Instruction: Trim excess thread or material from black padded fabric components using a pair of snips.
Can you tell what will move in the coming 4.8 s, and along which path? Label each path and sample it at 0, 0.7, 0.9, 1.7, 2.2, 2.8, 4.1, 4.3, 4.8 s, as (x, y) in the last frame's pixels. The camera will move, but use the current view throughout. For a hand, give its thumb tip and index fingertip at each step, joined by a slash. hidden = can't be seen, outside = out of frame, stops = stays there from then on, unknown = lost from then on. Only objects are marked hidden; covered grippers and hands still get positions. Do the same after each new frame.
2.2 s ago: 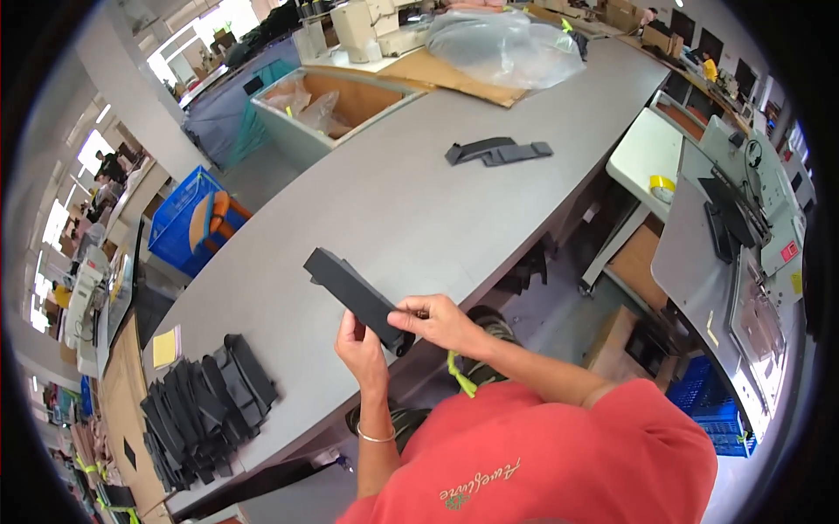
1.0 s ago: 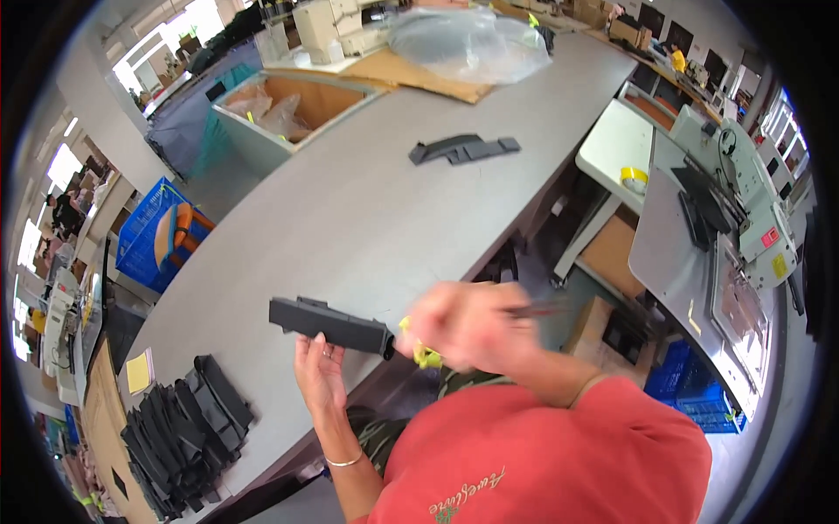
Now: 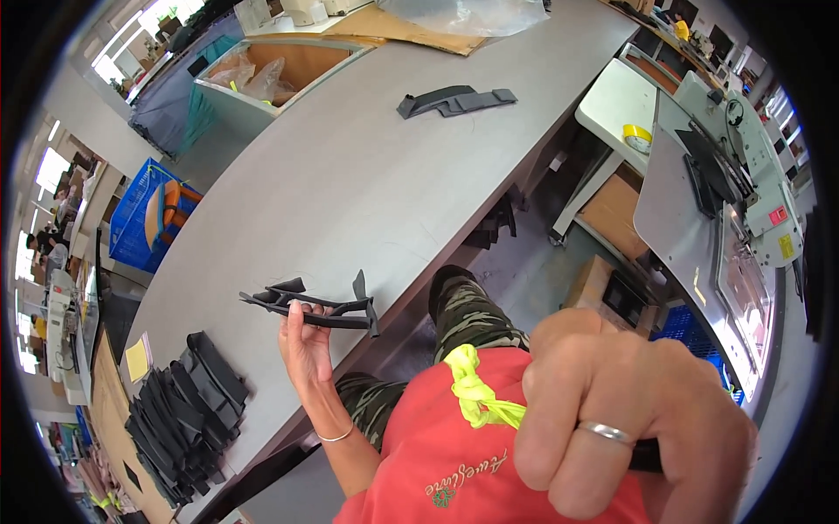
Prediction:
black padded fabric piece: (309, 307) (284, 300) (283, 303) (294, 299) (300, 300) (295, 304) (303, 302) (308, 297) (348, 310)
thread snips with neon yellow ribbon: (642, 456) (384, 290) (376, 278) (369, 277) (365, 280) hidden hidden (377, 265) (363, 269)
left hand: (288, 307)/(296, 301) (295, 308)/(281, 310) (315, 307)/(290, 307) (336, 308)/(287, 292) (345, 307)/(303, 299) (336, 310)/(297, 303) (341, 311)/(304, 292) (305, 301)/(293, 282) (345, 304)/(312, 281)
right hand: outside (376, 302)/(362, 276) (370, 289)/(359, 275) (366, 283)/(366, 275) (369, 281)/(367, 274) (344, 287)/(341, 279) (356, 299)/(353, 296) (379, 271)/(373, 264) (364, 277)/(353, 264)

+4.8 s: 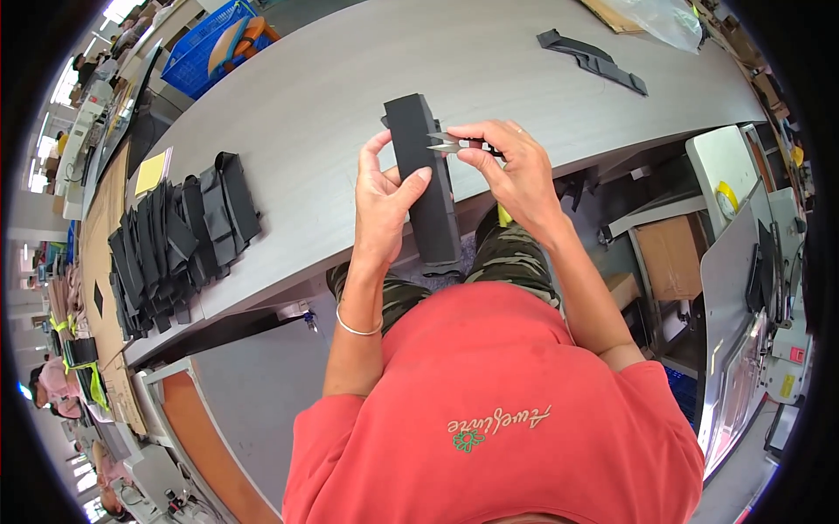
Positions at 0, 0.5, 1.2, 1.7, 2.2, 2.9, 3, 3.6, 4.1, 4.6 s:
black padded fabric piece: (423, 179) (437, 199) (437, 197) (422, 182) (424, 180) (424, 172) (428, 174) (417, 178) stops
thread snips with neon yellow ribbon: (465, 144) (469, 124) (467, 193) (464, 169) (450, 192) (452, 163) (450, 165) (473, 156) (468, 162) (481, 141)
left hand: (426, 171)/(396, 135) (435, 187)/(418, 129) (407, 149)/(424, 137) (407, 160)/(399, 134) (412, 155)/(404, 130) (431, 173)/(421, 128) (432, 176)/(424, 130) (426, 173)/(417, 148) (434, 179)/(422, 149) (434, 182)/(412, 131)
right hand: (462, 153)/(457, 134) (464, 132)/(459, 114) (454, 188)/(439, 176) (462, 177)/(460, 163) (453, 191)/(450, 184) (447, 164)/(445, 156) (446, 166)/(444, 159) (471, 157)/(465, 150) (462, 162)/(458, 158) (458, 150)/(457, 127)

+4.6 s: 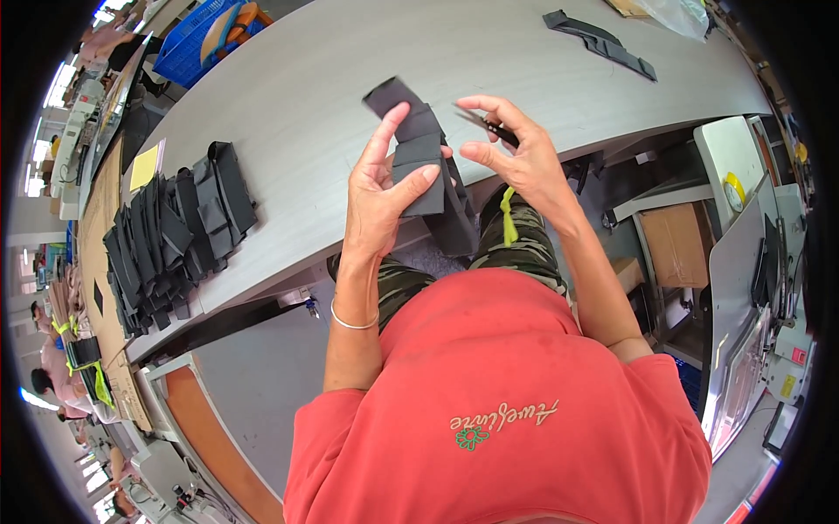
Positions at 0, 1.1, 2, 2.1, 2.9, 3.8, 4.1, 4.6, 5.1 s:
black padded fabric piece: (422, 162) (440, 183) (438, 193) (439, 193) (424, 199) (421, 202) (413, 152) (397, 149) (375, 149)
thread snips with neon yellow ribbon: (488, 124) (480, 133) (480, 144) (481, 145) (484, 158) (477, 163) (500, 136) (473, 161) (481, 152)
left hand: (438, 169)/(414, 113) (432, 149)/(439, 146) (418, 157)/(428, 177) (420, 158)/(429, 178) (411, 156)/(425, 175) (413, 154)/(432, 171) (421, 177)/(402, 168) (413, 172)/(386, 173) (398, 170)/(378, 178)
right hand: (464, 134)/(462, 109) (455, 137)/(449, 129) (478, 152)/(471, 134) (476, 152)/(470, 135) (486, 159)/(481, 148) (483, 156)/(481, 155) (493, 146)/(481, 131) (469, 164)/(464, 152) (473, 156)/(471, 147)

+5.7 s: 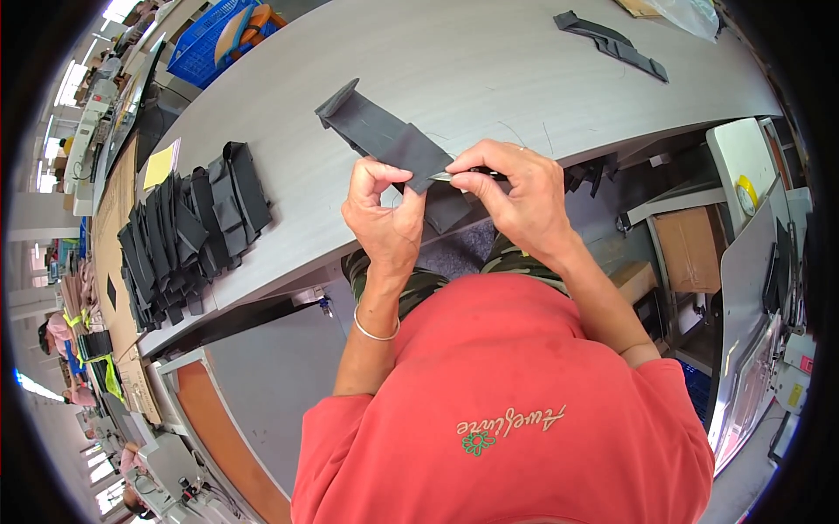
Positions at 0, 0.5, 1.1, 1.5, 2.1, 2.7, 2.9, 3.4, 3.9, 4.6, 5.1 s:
black padded fabric piece: (397, 151) (423, 146) (418, 163) (417, 167) (417, 151) (443, 153) (437, 149) (445, 147) (440, 148) (446, 138) (408, 127)
thread snips with neon yellow ribbon: (467, 176) (479, 190) (456, 211) (457, 214) (472, 205) (476, 154) (481, 151) (462, 153) (482, 140) (537, 142) (539, 148)
left hand: (422, 173)/(402, 177) (433, 181)/(403, 153) (417, 176)/(414, 158) (414, 165)/(418, 148) (427, 175)/(423, 152) (444, 182)/(443, 156) (442, 181)/(440, 154) (445, 181)/(450, 159) (446, 183)/(448, 157) (444, 183)/(447, 154) (410, 175)/(408, 140)
right hand: (461, 176)/(463, 168) (451, 200)/(454, 189) (449, 218)/(447, 203) (449, 214)/(446, 205) (462, 210)/(455, 189) (480, 155)/(475, 143) (478, 154)/(473, 143) (468, 160)/(459, 140) (472, 151)/(468, 136) (534, 153)/(503, 147) (495, 131)/(484, 138)

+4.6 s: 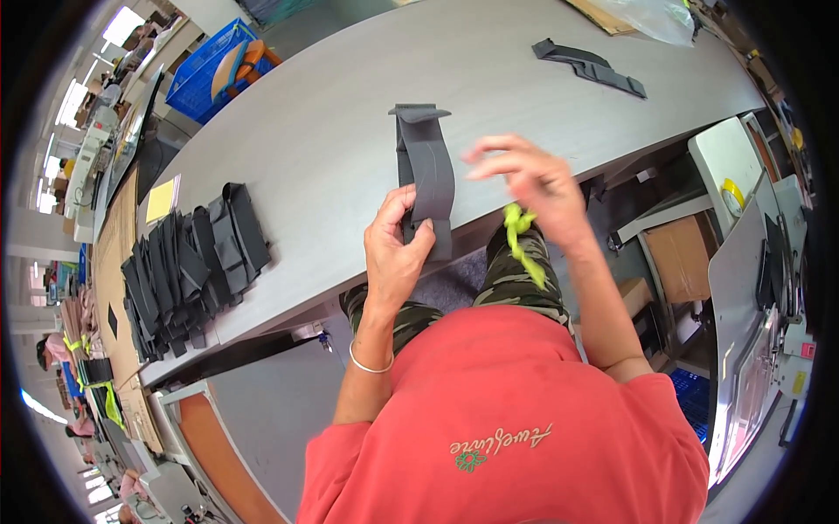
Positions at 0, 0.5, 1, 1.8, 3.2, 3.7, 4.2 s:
black padded fabric piece: (427, 178) (391, 170) (438, 162) (414, 180) (437, 193) stops
thread snips with neon yellow ribbon: (509, 178) (516, 181) (499, 163) (469, 203) (480, 203) (477, 205) (467, 206)
left hand: (428, 221)/(430, 194) (396, 216)/(392, 183) (368, 191)/(365, 162) (423, 174)/(405, 165) (437, 180)/(421, 183) (436, 181)/(421, 182) (431, 190)/(416, 190)
right hand: (505, 190)/(479, 186) (472, 169)/(463, 175) (458, 169)/(455, 176) (451, 207)/(454, 186) (485, 207)/(485, 196) (484, 206)/(482, 199) (475, 206)/(474, 199)

